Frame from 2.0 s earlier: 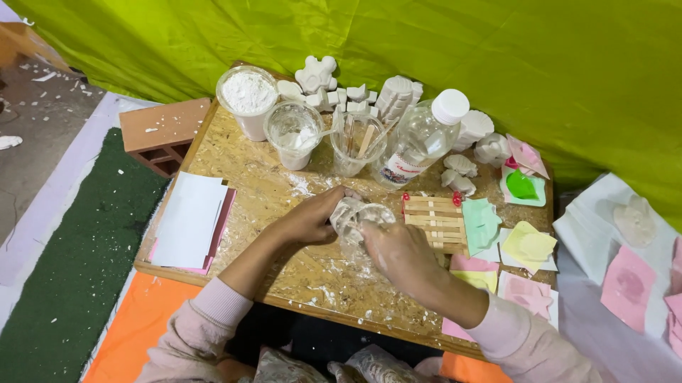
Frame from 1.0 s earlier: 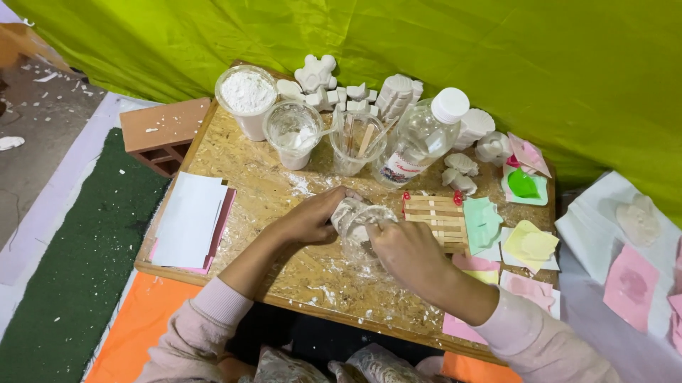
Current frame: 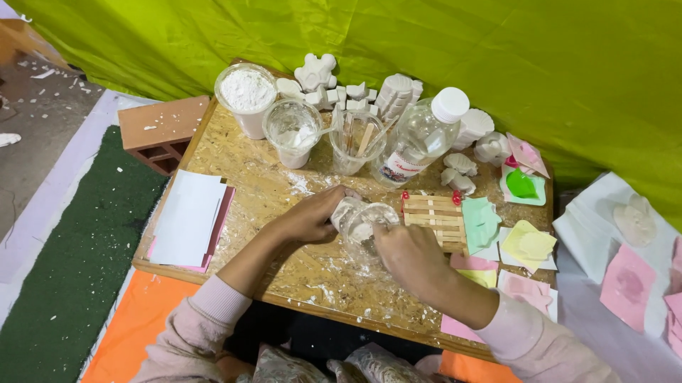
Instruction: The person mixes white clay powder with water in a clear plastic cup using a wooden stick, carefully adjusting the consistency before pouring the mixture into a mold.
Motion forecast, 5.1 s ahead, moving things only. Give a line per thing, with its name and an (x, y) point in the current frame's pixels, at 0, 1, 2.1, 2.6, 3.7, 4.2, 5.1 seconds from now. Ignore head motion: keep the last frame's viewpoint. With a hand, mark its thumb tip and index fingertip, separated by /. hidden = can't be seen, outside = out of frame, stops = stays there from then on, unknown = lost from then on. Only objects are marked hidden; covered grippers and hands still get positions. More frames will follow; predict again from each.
wooden stirring stick: (371, 224) (352, 222) (365, 232) (357, 220) (359, 219) (359, 227) (366, 225)
right hand: (385, 237)/(387, 243) (372, 231)/(368, 232) (381, 245)/(385, 253) (371, 228)/(372, 233) (377, 226)/(380, 231) (374, 236)/(384, 252) (385, 234)/(382, 236)

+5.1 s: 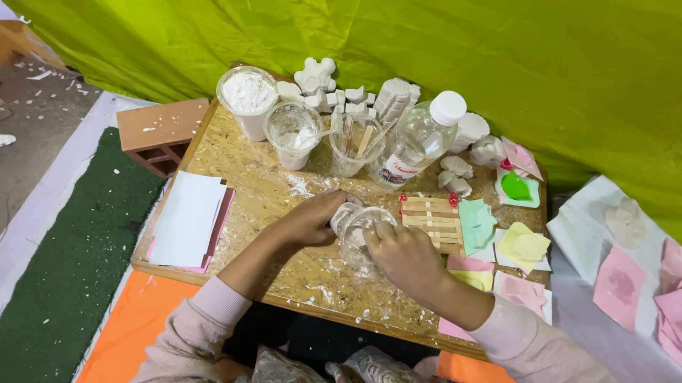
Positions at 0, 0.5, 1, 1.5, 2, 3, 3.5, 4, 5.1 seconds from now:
wooden stirring stick: (365, 226) (368, 225) (352, 231) (353, 221) (356, 220) (357, 221) (362, 227) (354, 220) (363, 225)
right hand: (385, 234)/(382, 237) (381, 237)/(383, 242) (368, 239)/(368, 244) (368, 231)/(367, 234) (381, 227)/(377, 231) (376, 229)/(373, 231) (388, 237)/(383, 238) (374, 228)/(370, 230) (382, 233)/(382, 238)

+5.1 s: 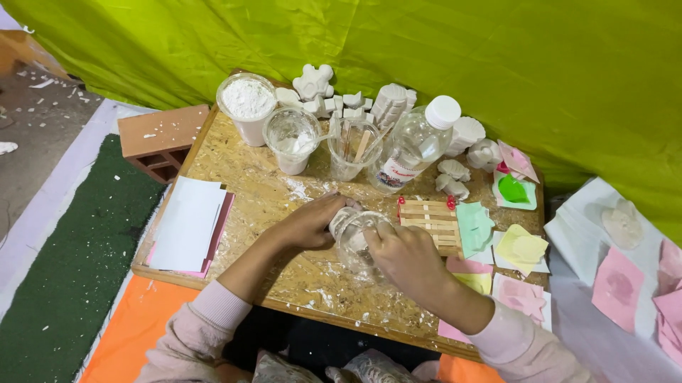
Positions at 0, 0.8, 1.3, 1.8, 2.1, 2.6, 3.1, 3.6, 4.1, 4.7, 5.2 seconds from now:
clear plastic mixing cup with white paste: (359, 235) (359, 233) (359, 232) (355, 235) (357, 233) (357, 228) (351, 223) stops
wooden stirring stick: (361, 227) (362, 230) (356, 230) (353, 223) (359, 233) (365, 230) (347, 217) stops
clear plastic water bottle: (410, 150) (410, 150) (410, 150) (410, 150) (410, 150) (410, 150) (420, 149) (425, 168) (425, 197) (435, 211) (427, 208)
white bottle cap: (442, 112) (442, 112) (442, 112) (442, 112) (442, 112) (442, 112) (442, 112) (420, 141) (399, 169) hidden hidden
left hand: (340, 236)/(352, 211) (340, 236)/(351, 210) (338, 237)/(349, 211) (336, 242)/(350, 212) (334, 241)/(348, 212) (335, 257)/(348, 212) (317, 224)/(315, 201) (406, 159)/(433, 149) (413, 172)/(377, 155) (314, 169)/(310, 189) (299, 173)/(301, 191)
right hand: (381, 234)/(380, 240) (376, 238)/(374, 235) (386, 228)/(384, 233) (372, 227)/(366, 225) (383, 231)/(379, 231) (384, 223)/(381, 223) (398, 165)/(447, 123) (392, 191)/(427, 137) (415, 217)/(440, 170) (412, 227)/(425, 188) (421, 223)/(416, 188)

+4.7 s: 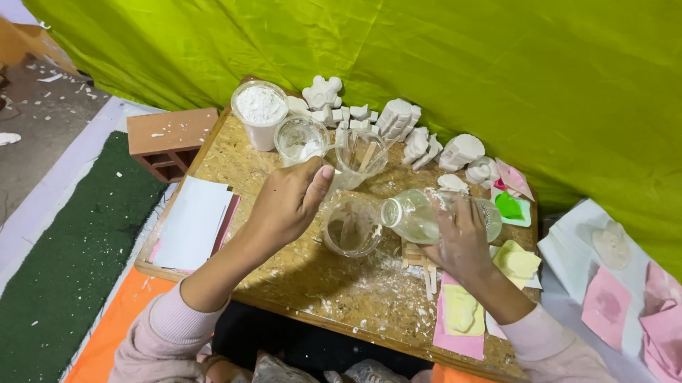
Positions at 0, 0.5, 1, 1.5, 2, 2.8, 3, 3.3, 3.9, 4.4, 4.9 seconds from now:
clear plastic mixing cup with white paste: (352, 227) (352, 227) (352, 227) (352, 227) (352, 227) (352, 227) (352, 227) (352, 227) (352, 227) (343, 223) (350, 241)
clear plastic water bottle: (437, 218) (431, 216) (420, 207) (432, 192) (434, 172) (426, 168) (425, 166) (427, 164) (416, 160) stops
white bottle cap: hidden hidden (391, 183) (436, 165) (452, 136) (458, 131) (456, 127) (457, 126) (449, 127) stops
left hand: (329, 170)/(322, 190) (313, 174)/(312, 191) (393, 187)/(381, 175) (430, 175)/(430, 153) (460, 150)/(450, 119) (467, 143)/(470, 126) (471, 145)/(474, 118) (463, 140)/(473, 116) (332, 249)/(303, 186) (347, 257)/(344, 204) (346, 266)/(351, 217)
right hand: (413, 233)/(428, 196) (422, 230)/(419, 195) (405, 231)/(432, 171) (402, 210)/(439, 163) (397, 173)/(446, 138) (403, 176)/(443, 136) (401, 176)/(444, 139) (402, 172)/(447, 134) (337, 215)/(348, 196) (344, 209)/(344, 197) (368, 227)/(364, 226)

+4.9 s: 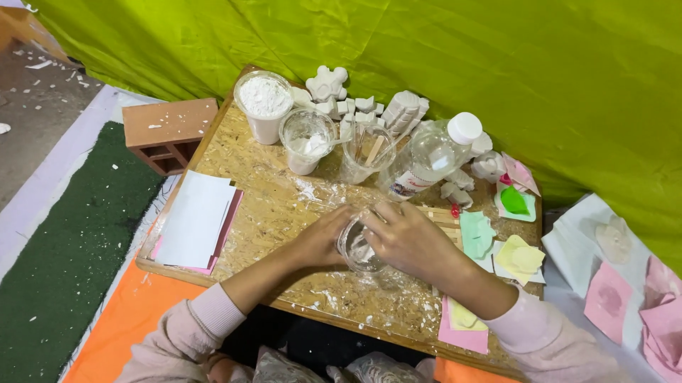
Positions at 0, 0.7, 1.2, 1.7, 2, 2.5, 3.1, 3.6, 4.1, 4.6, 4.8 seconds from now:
wooden stirring stick: (361, 235) (382, 240) (371, 236) (366, 239) (373, 234) (367, 236) (370, 230) (375, 233) (382, 232) (366, 229) (375, 233)
left hand: (361, 266)/(366, 217) (362, 247)/(371, 215) (354, 248)/(366, 210) (355, 248)/(369, 214) (355, 248)/(364, 211) (358, 249)/(364, 210) (353, 254)/(363, 214) (354, 254)/(367, 212) (362, 255)/(368, 211) (359, 257)/(367, 215) (355, 258)/(367, 217)
right hand: (384, 227)/(380, 226) (406, 251)/(405, 256) (387, 249)/(380, 250) (386, 247)/(375, 242) (383, 242)/(377, 235) (380, 246)/(375, 245) (379, 239)/(383, 242) (392, 246)/(386, 244) (401, 250)/(396, 248) (378, 243)/(370, 239) (393, 241)/(384, 236)

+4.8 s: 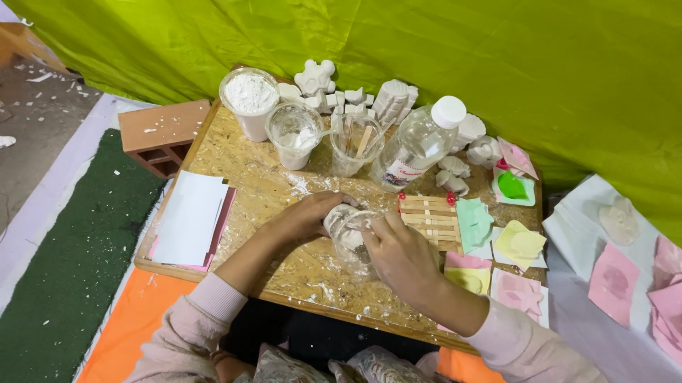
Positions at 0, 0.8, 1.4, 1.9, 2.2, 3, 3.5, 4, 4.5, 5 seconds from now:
wooden stirring stick: (358, 227) (352, 225) (353, 221) (348, 224) (359, 222) (346, 222) (342, 228) (343, 221) (347, 225) (357, 223)
right hand: (377, 233)/(367, 229) (363, 225)/(374, 231) (373, 230)/(374, 236) (366, 233)/(360, 233) (381, 232)/(372, 230) (360, 228)/(364, 235) (356, 232)/(356, 241) (355, 221)/(360, 227) (365, 220)/(367, 224) (381, 227)/(378, 231)

